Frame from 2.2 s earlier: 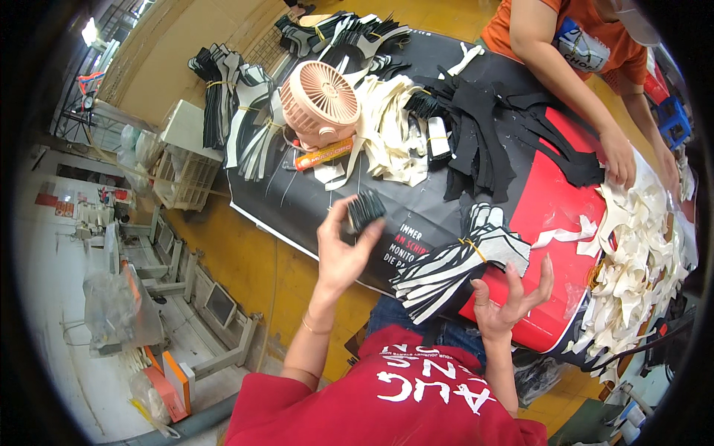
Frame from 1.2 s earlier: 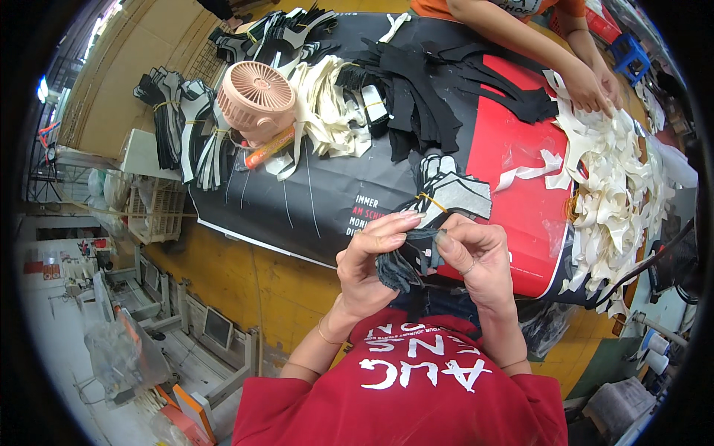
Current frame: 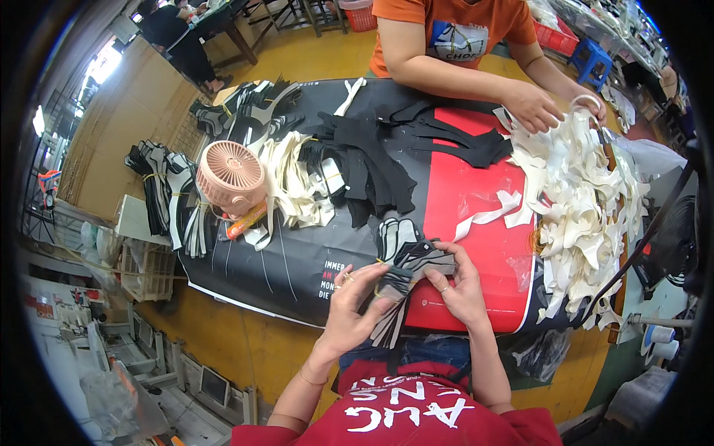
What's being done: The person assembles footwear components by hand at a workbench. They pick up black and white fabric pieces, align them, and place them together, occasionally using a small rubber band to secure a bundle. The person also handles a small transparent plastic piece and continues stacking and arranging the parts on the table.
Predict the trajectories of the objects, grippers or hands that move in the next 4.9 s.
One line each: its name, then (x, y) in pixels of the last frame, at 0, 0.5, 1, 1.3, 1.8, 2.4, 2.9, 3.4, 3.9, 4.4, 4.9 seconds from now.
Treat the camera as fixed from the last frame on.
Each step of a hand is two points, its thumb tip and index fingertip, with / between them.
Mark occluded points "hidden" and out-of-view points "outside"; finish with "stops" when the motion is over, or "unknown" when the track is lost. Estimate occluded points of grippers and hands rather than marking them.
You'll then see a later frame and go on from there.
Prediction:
small banded stack of grey and black pieces: (394, 284) (380, 258) (368, 280) (381, 283) (406, 297) (410, 296) (386, 316) (355, 305) (318, 324) (343, 320) (343, 324)
large bundle of black and white shoe pieces: (415, 268) (418, 277) (395, 250) (402, 254) (402, 254) (390, 262) (371, 306) (376, 324) (342, 323) (368, 317) (368, 326)
left hand: (390, 299)/(382, 264) (382, 259)/(370, 243) (368, 286)/(352, 255) (397, 292)/(379, 267) (400, 313)/(394, 261) (395, 268)/(372, 245) (342, 315)/(384, 293) (348, 343)/(382, 289) (320, 349)/(348, 287) (348, 348)/(376, 276) (347, 353)/(379, 283)
right hand: (426, 271)/(434, 247) (437, 272)/(449, 256) (405, 241)/(420, 230) (424, 252)/(443, 231) (410, 308)/(415, 278) (407, 305)/(411, 269) (376, 352)/(374, 305) (348, 352)/(344, 317) (519, 244)/(527, 243) (524, 228)/(529, 228) (556, 238)/(551, 236)

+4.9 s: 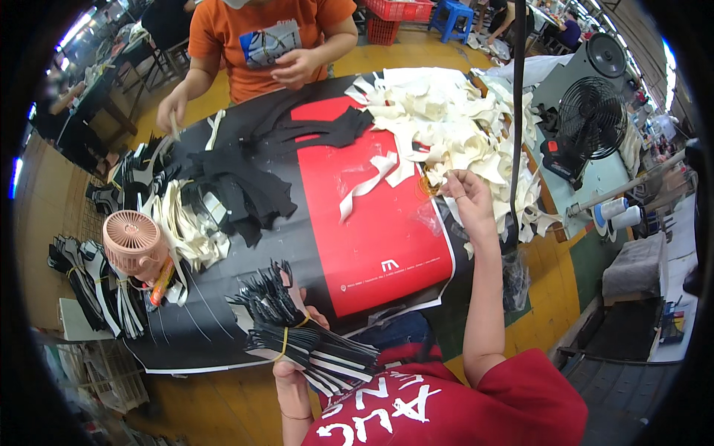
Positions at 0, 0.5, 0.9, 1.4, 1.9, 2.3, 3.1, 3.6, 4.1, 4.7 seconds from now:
small banded stack of grey and black pieces: (279, 340) (265, 351) (260, 355) (264, 358) (310, 349) (334, 326) (250, 352) (332, 345) (359, 352) (259, 358)
large bundle of black and white shoe pieces: (299, 331) (285, 339) (280, 342) (285, 341) (315, 325) (330, 318) (240, 331) (328, 322) (358, 352) (249, 355)
yellow rubber band: (438, 186) (422, 188) (425, 184) (353, 248) (337, 290) (323, 324) (324, 300) (311, 340) (322, 327) (254, 376)
left hand: (292, 364)/(296, 290) (279, 369)/(277, 299) (271, 373)/(269, 302) (280, 383)/(295, 294) (342, 361)/(341, 328) (362, 344)/(353, 317) (297, 356)/(280, 332) (360, 361)/(356, 326) (382, 359)/(364, 324) (277, 372)/(277, 346)
right hand: (447, 176)/(443, 177) (414, 195)/(422, 193) (422, 166)/(421, 168) (354, 250)/(349, 232) (365, 340)/(323, 251) (346, 346)/(287, 271) (475, 221)/(425, 206) (337, 285)/(303, 237) (399, 353)/(304, 330) (307, 325)/(302, 312)

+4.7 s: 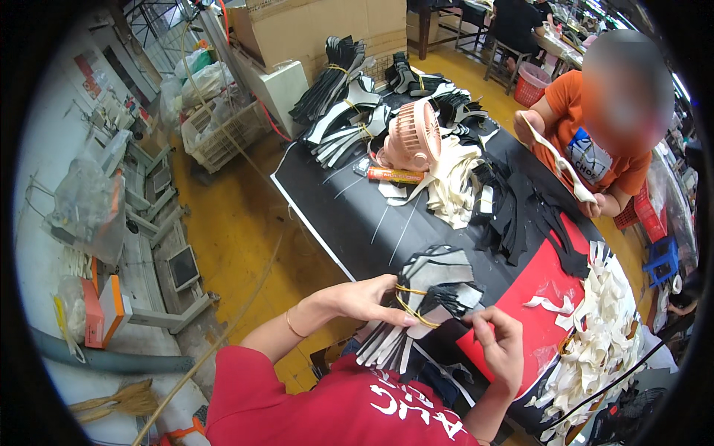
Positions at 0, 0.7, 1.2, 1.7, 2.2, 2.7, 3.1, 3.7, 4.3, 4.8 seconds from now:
small banded stack of grey and black pieces: (435, 308) (447, 253) (319, 153) (353, 164) (366, 163) stops
large bundle of black and white shoe pieces: (422, 295) (440, 246) (310, 168) (349, 179) (359, 176) stops
yellow rubber band: (411, 309) (435, 265) (313, 159) (344, 170) (361, 170) stops
thin bundle of black and white shoe pieces: hidden hidden hidden hidden hidden (471, 108) (477, 124) (487, 133) stops
banded bundle of long black and white shoe pieces: (448, 106) (448, 106) (448, 106) (448, 106) (448, 106) (448, 106) (448, 106) (448, 106) (436, 105) (432, 72)
left hand: (412, 322)/(416, 308) (417, 315)/(415, 243) (310, 187)/(312, 184) (355, 188)/(341, 181) (364, 219)/(332, 197) (440, 270)/(442, 251) (442, 278)/(446, 267) (443, 281)/(447, 273) stops
right hand: (468, 328)/(470, 317) (432, 275)/(484, 233) (387, 258)/(391, 240) (415, 246)/(418, 231) (502, 268)/(510, 256) (447, 126)/(464, 85) (469, 125)/(472, 111) (467, 120)/(483, 95) (457, 104)/(457, 93) (456, 74)/(459, 62)

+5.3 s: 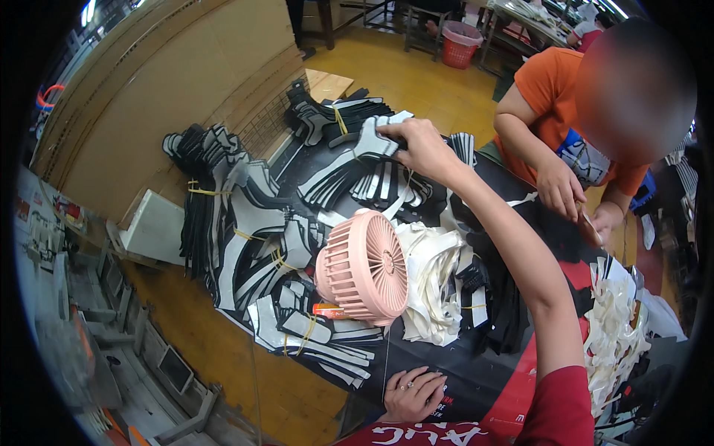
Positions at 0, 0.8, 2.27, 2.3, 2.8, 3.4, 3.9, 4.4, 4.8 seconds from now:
banded bundle of long black and white shoe pieces: (357, 158) (367, 139) stops
stack of black fabric pieces: hidden hidden hidden hidden hidden hidden hidden (500, 279) (522, 281)
right hand: (399, 150)/(380, 127) (411, 176)/(414, 147) (496, 403)/(500, 400) (492, 402)/(496, 400) (497, 406)/(499, 403) (528, 403)/(528, 395) (512, 311)/(532, 280) (502, 276)/(521, 250) (528, 273)/(528, 254)

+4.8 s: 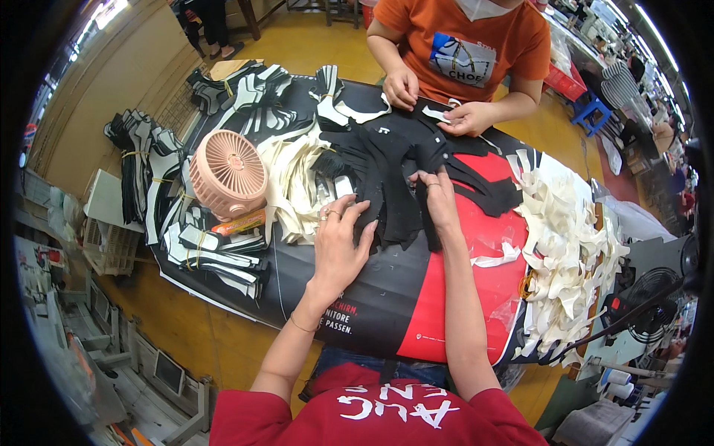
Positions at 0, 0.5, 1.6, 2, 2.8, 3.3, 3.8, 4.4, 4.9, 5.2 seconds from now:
stack of black fabric pieces: (422, 184) (398, 180) (415, 171) (403, 174) (407, 169) (421, 175) (415, 170) (454, 191) (399, 301) (384, 317)
left hand: (370, 223)/(363, 202) (365, 210)/(358, 190) (367, 214)/(363, 195) (368, 215)/(365, 197) (383, 223)/(374, 200) (381, 221)/(373, 195) (381, 220)/(373, 195) (379, 217)/(372, 192) (382, 283)/(402, 273) (373, 309)/(380, 295)
right hand: (422, 171)/(423, 157) (382, 185)/(418, 155) (407, 181)/(414, 160) (392, 179)/(410, 155) (384, 173)/(410, 147) (397, 165)/(409, 159) (395, 171)/(414, 149) (460, 166)/(453, 163) (408, 317)/(404, 270) (393, 343)/(412, 280)

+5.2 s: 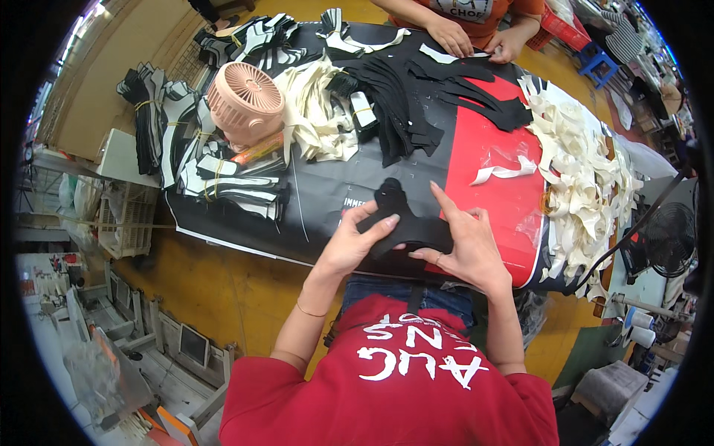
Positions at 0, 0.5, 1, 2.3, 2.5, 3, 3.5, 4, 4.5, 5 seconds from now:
stack of black fabric pieces: (408, 226) (375, 200) stops
stack of black fabric pieces: hidden (400, 100) (404, 105) (405, 102) (405, 96) (466, 92) (517, 180) (477, 225) (474, 224) (402, 228)
left hand: (397, 218)/(402, 208) (321, 194)/(299, 171) (378, 142)/(371, 120) (388, 138)/(386, 96) (387, 138)/(385, 97) (385, 135)/(384, 96) (379, 135)/(378, 106) (392, 239)/(392, 205) (401, 243)/(400, 209) (396, 241)/(392, 223)
right hand: (419, 257)/(434, 186) (421, 161)/(434, 129) (400, 98)/(417, 91) (401, 108)/(412, 80) (401, 111)/(414, 68) (464, 91)/(453, 78) (512, 219)/(499, 194) (495, 242)/(491, 204) (475, 248)/(488, 227) (415, 254)/(418, 225)

